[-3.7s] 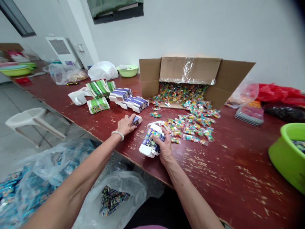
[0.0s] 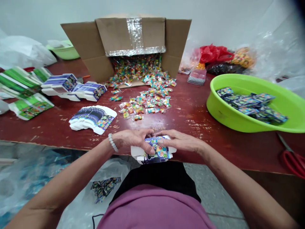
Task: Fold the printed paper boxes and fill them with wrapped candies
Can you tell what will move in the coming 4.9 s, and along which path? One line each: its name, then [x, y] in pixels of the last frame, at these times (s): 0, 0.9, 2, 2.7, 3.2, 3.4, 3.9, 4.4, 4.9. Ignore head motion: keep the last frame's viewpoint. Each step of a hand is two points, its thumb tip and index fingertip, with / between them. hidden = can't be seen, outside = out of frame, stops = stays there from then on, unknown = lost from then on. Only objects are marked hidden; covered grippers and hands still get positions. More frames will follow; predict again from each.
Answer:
stack of flat purple printed boxes: [153, 150] [127, 131] [118, 130] [118, 126] stops
small colourful printed paper box: hidden hidden hidden hidden hidden hidden hidden [135, 127] [137, 143]
handful of wrapped candies: [116, 97] [116, 97] [114, 97] [137, 107] hidden hidden hidden hidden hidden
right hand: [162, 146]/[158, 137] [126, 133]/[130, 132] [113, 95]/[110, 91] [133, 101]/[131, 102] [132, 134]/[135, 125] [134, 133]/[136, 125] [134, 134]/[138, 122] [135, 131]/[141, 121] [143, 124]/[144, 122]

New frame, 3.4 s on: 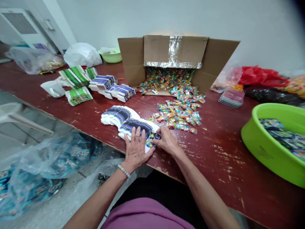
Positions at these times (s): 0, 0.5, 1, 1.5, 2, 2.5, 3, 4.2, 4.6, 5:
small colourful printed paper box: hidden hidden [157, 135] [161, 156] [162, 152] [171, 153] [188, 154] [174, 189] [169, 185] [169, 175]
left hand: [152, 147]/[145, 131] [152, 147]/[149, 135] [153, 147]/[149, 134] [159, 150]/[169, 154] [164, 143]/[167, 151] [169, 148]/[169, 152] [165, 146]/[165, 142] [183, 195]/[179, 204] [182, 200]/[176, 196] [172, 182]/[165, 161]
right hand: [153, 140]/[157, 133] [154, 141]/[160, 130] [156, 139]/[163, 131] [173, 139]/[173, 136] [167, 144]/[170, 134] [175, 151]/[176, 147] [192, 153]/[192, 148] [180, 186]/[182, 186] [178, 186]/[183, 176] [177, 171]/[176, 172]

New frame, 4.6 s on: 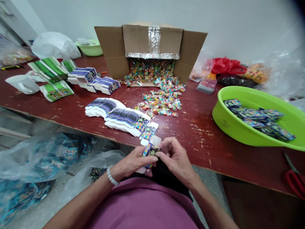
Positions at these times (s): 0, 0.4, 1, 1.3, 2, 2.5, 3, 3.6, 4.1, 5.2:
small colourful printed paper box: [150, 155] [150, 148] [145, 158] [145, 159] [146, 157] [144, 159] [142, 162] [111, 180] [101, 164] [136, 155]
wrapped candy: hidden hidden hidden hidden hidden hidden hidden [177, 122] [175, 123] [152, 138]
left hand: [159, 161]/[156, 162] [153, 152]/[148, 139] [146, 150]/[148, 145] [146, 148]/[145, 141] [147, 142]/[156, 151] [146, 144]/[154, 146] [146, 152]/[150, 148] [114, 179]/[109, 176] [106, 166]/[108, 164] [142, 160]/[145, 149]
right hand: [157, 154]/[161, 146] [157, 143]/[156, 145] [151, 146]/[153, 141] [152, 146]/[153, 147] [151, 145]/[152, 146] [150, 145]/[151, 148] [168, 121]/[166, 122] [177, 125]/[181, 118] [177, 123]/[180, 120] [157, 139]/[160, 134]

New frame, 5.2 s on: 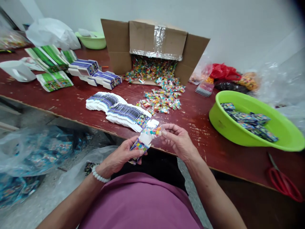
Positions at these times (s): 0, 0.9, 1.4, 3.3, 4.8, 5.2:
small colourful printed paper box: [152, 126] [152, 126] [152, 126] [154, 131] [143, 158] [146, 148]
left hand: [146, 152]/[147, 143] [143, 152]/[144, 145] [139, 135]/[149, 142] [156, 143]/[155, 133] [155, 163]/[154, 159] [156, 150]/[154, 149]
right hand: [161, 133]/[163, 128] [161, 131]/[163, 127] [154, 136]/[151, 131] [191, 118]/[191, 114] [151, 152]/[154, 151] [154, 141]/[154, 144]

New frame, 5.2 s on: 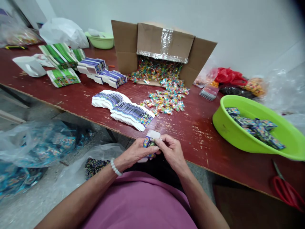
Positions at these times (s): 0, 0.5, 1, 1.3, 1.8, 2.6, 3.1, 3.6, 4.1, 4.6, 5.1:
small colourful printed paper box: [149, 146] [153, 149] [151, 153] [148, 152] [149, 153] [149, 151] [147, 151] [133, 160] [129, 147] [149, 150] [148, 150]
wrapped candy: hidden hidden hidden hidden hidden hidden hidden hidden [170, 114] [157, 136] [155, 140]
left hand: [159, 149]/[157, 148] [154, 145]/[154, 136] [154, 142]/[151, 137] [149, 134]/[156, 143] [153, 136]/[156, 150] [154, 135]/[158, 149] [151, 134]/[155, 137] [137, 155]/[137, 155] [131, 150]/[133, 148] [153, 151]/[155, 144] [151, 153]/[154, 144]
right hand: [157, 139]/[157, 143] [159, 138]/[159, 138] [157, 140]/[158, 142] [156, 141]/[156, 144] [155, 142]/[155, 143] [154, 140]/[155, 141] [153, 142]/[148, 141] [161, 108]/[156, 105] [172, 114]/[173, 114] [159, 137]/[161, 137] [160, 142]/[159, 143]

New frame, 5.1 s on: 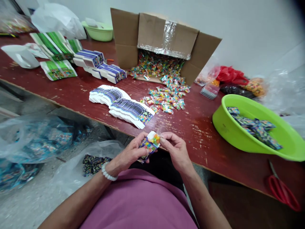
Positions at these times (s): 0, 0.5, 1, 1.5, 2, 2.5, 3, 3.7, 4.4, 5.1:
small colourful printed paper box: [148, 149] [146, 150] [142, 153] [138, 153] hidden hidden hidden hidden hidden hidden
small colourful printed paper box: hidden hidden hidden hidden [145, 118] [146, 119] [151, 123] [148, 142] [148, 146] [147, 151]
left hand: [151, 152]/[154, 143] [150, 137]/[156, 140] [145, 132]/[154, 137] [145, 136]/[153, 136] [97, 145]/[95, 142] [142, 124]/[143, 113] [147, 124]/[148, 119] [158, 143]/[157, 144] [151, 141]/[149, 134] [150, 136]/[155, 143]
right hand: [160, 140]/[160, 141] [153, 142]/[153, 136] [150, 145]/[149, 145] [146, 148]/[143, 145] [148, 118]/[151, 110] [145, 119]/[151, 111] [160, 116]/[161, 117] [157, 137]/[153, 131] [156, 136]/[155, 137] [155, 137]/[153, 140]

